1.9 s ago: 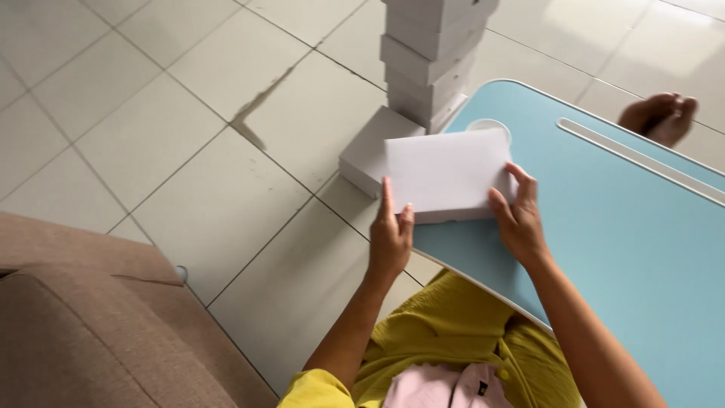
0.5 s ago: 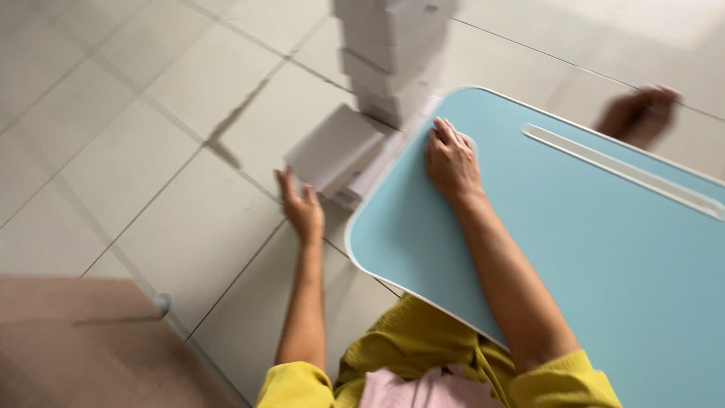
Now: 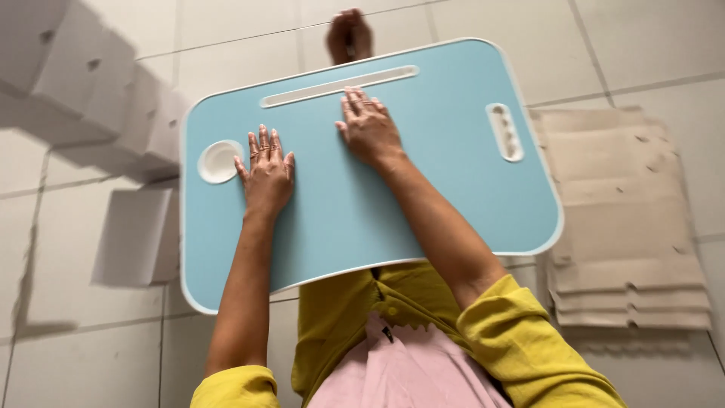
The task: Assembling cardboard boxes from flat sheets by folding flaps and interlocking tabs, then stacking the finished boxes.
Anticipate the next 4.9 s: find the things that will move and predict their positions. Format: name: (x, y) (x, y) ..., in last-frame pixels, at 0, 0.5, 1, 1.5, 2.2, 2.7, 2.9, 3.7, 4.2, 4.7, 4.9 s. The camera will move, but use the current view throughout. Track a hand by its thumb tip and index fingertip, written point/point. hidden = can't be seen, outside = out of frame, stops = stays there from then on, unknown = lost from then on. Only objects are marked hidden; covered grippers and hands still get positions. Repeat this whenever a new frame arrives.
die-cut cardboard box sheet: (612, 193) (612, 193) (723, 276) outside outside outside outside (532, 200) (479, 193) (464, 227) (468, 236)
left hand: (291, 156)/(275, 134) (447, 138)/(438, 107) (541, 170)/(542, 137) (570, 194)/(579, 163) (580, 211)/(589, 182) (580, 210)/(589, 181) (576, 208)/(585, 179) (443, 150)/(455, 111) (360, 97)/(402, 120) (340, 206)/(353, 241) (350, 257)/(360, 277)
right hand: (337, 124)/(343, 100) (490, 117)/(494, 95) (614, 285)/(662, 268) (636, 306)/(662, 295) (649, 290)/(664, 293) outside outside (501, 280)/(496, 261) (501, 290)/(500, 265) (514, 343)/(531, 296) (546, 348)/(542, 299)

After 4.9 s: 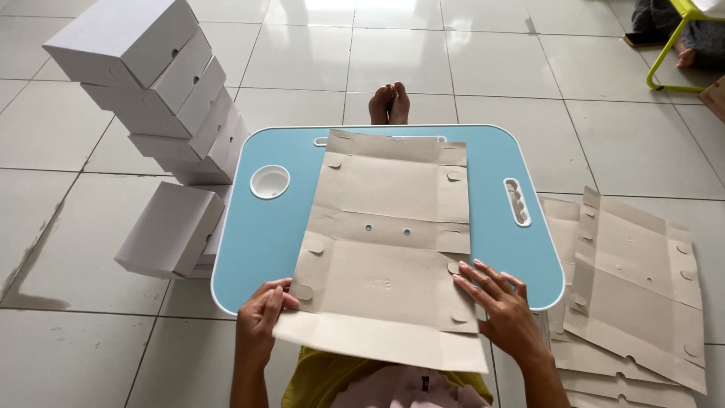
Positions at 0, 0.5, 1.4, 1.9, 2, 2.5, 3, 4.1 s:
die-cut cardboard box sheet: (385, 244) (391, 236) (395, 214) (393, 213) (393, 214) (393, 211) (400, 241) (398, 214)
left hand: (282, 293)/(297, 310) (331, 328)/(333, 317) (387, 299)/(394, 277) (363, 308)/(347, 268) (369, 311)/(348, 267) (388, 303)/(382, 262) (341, 321)/(350, 304) (411, 259)/(408, 233)
right hand: (475, 320)/(457, 277) (472, 301)/(469, 277) (442, 283)/(438, 268) (452, 289)/(462, 268) (444, 288)/(458, 266) (432, 284)/(438, 262) (479, 324)/(473, 306) (422, 235)/(417, 215)

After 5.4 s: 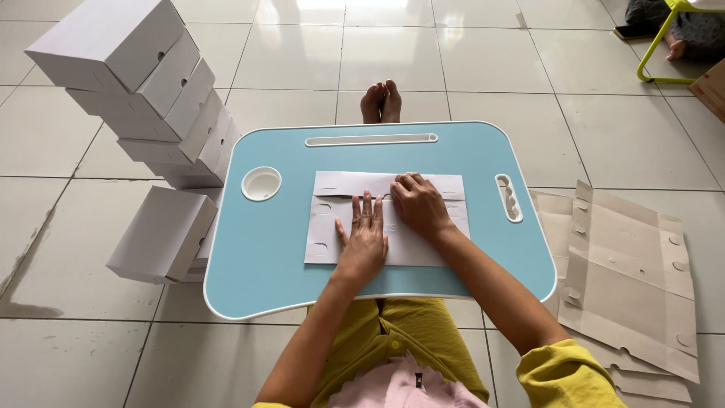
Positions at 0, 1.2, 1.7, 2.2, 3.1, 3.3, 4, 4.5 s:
die-cut cardboard box sheet: (387, 219) (388, 202) (384, 200) (383, 201) (382, 199) (382, 199) (376, 189) (375, 191)
left hand: (385, 238)/(379, 200) (352, 186)/(347, 160) (354, 178)/(346, 159) (397, 192)/(397, 170) (365, 175)/(353, 154) (360, 175)/(344, 154) (304, 168)/(293, 149) (331, 173)/(317, 157)
right hand: (394, 191)/(394, 188) (336, 187)/(349, 164) (415, 170)/(432, 151) (419, 169)/(428, 150) (378, 176)/(386, 157) (405, 171)/(416, 152) (466, 160)/(472, 144) (404, 188)/(408, 156)

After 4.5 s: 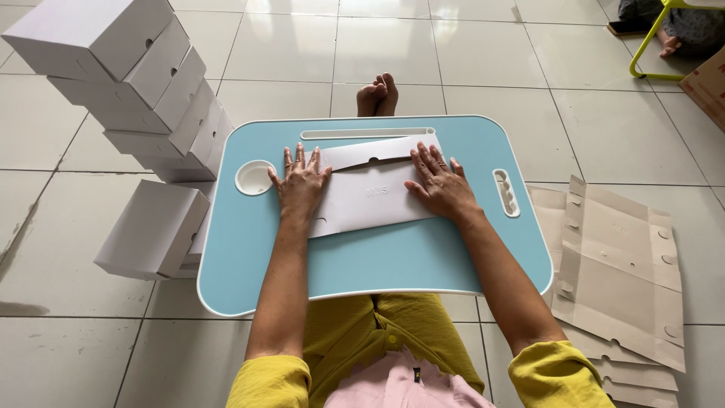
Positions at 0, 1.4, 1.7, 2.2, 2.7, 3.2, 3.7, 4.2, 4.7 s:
left hand: (332, 168)/(317, 151) (378, 203)/(376, 176) (360, 193)/(351, 168) (360, 193)/(351, 168) (360, 192)/(350, 159) (369, 171)/(367, 146) (346, 167)/(341, 147) (346, 168)/(339, 145) (353, 165)/(347, 158)
right hand: (406, 183)/(410, 151) (410, 178)/(429, 154) (392, 192)/(388, 178) (406, 174)/(410, 153) (385, 171)/(388, 154) (392, 168)/(389, 155) (338, 153)/(347, 143) (413, 147)/(420, 137) (415, 160)/(422, 158)

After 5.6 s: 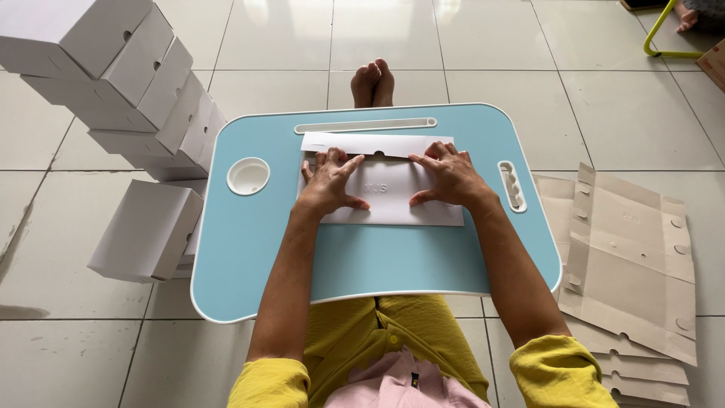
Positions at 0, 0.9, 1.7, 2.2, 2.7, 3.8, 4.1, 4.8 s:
die-cut cardboard box sheet: (381, 179) (384, 212) (393, 213) (392, 208) (394, 212) (396, 221) (395, 221) (390, 213)
left hand: (368, 208)/(362, 159) (358, 255)/(354, 263) (379, 302)/(376, 271) (331, 294)/(318, 266) (321, 291)/(308, 254) (375, 329)/(327, 270) (362, 313)/(376, 303) (380, 325)/(429, 296)
right hand: (405, 205)/(409, 156) (450, 253)/(453, 262) (398, 294)/(402, 265) (467, 270)/(480, 247) (472, 278)/(494, 237) (449, 313)/(453, 279) (449, 313)/(438, 301) (471, 302)/(443, 288)

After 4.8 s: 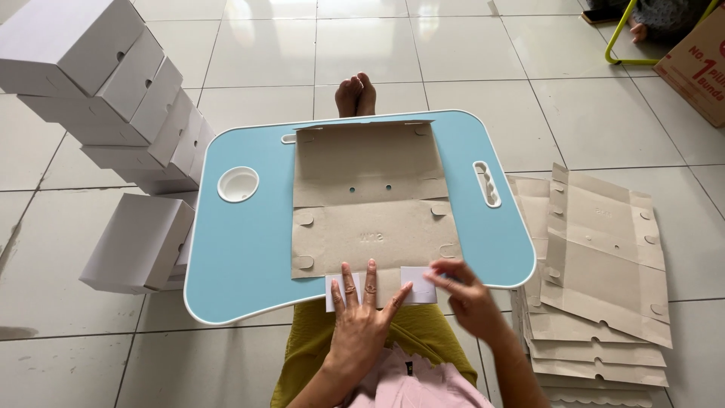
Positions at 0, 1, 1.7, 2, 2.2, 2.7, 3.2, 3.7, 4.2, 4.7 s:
left hand: (368, 316)/(412, 285) (368, 317)/(411, 284) (272, 260)/(276, 225) (277, 239)/(286, 213) (289, 234)/(292, 211) (318, 220)/(301, 188) (367, 224)/(357, 196) (401, 228)/(401, 198) (407, 228)/(402, 194) (409, 255)/(406, 221)
right hand: (452, 289)/(424, 276) (413, 209)/(420, 186) (386, 221)/(401, 195) (385, 223)/(399, 197) (386, 222)/(400, 197) (386, 224)/(400, 196) (386, 224)/(399, 196) (402, 215)/(400, 198) (407, 207)/(404, 203) (422, 159)/(413, 144)

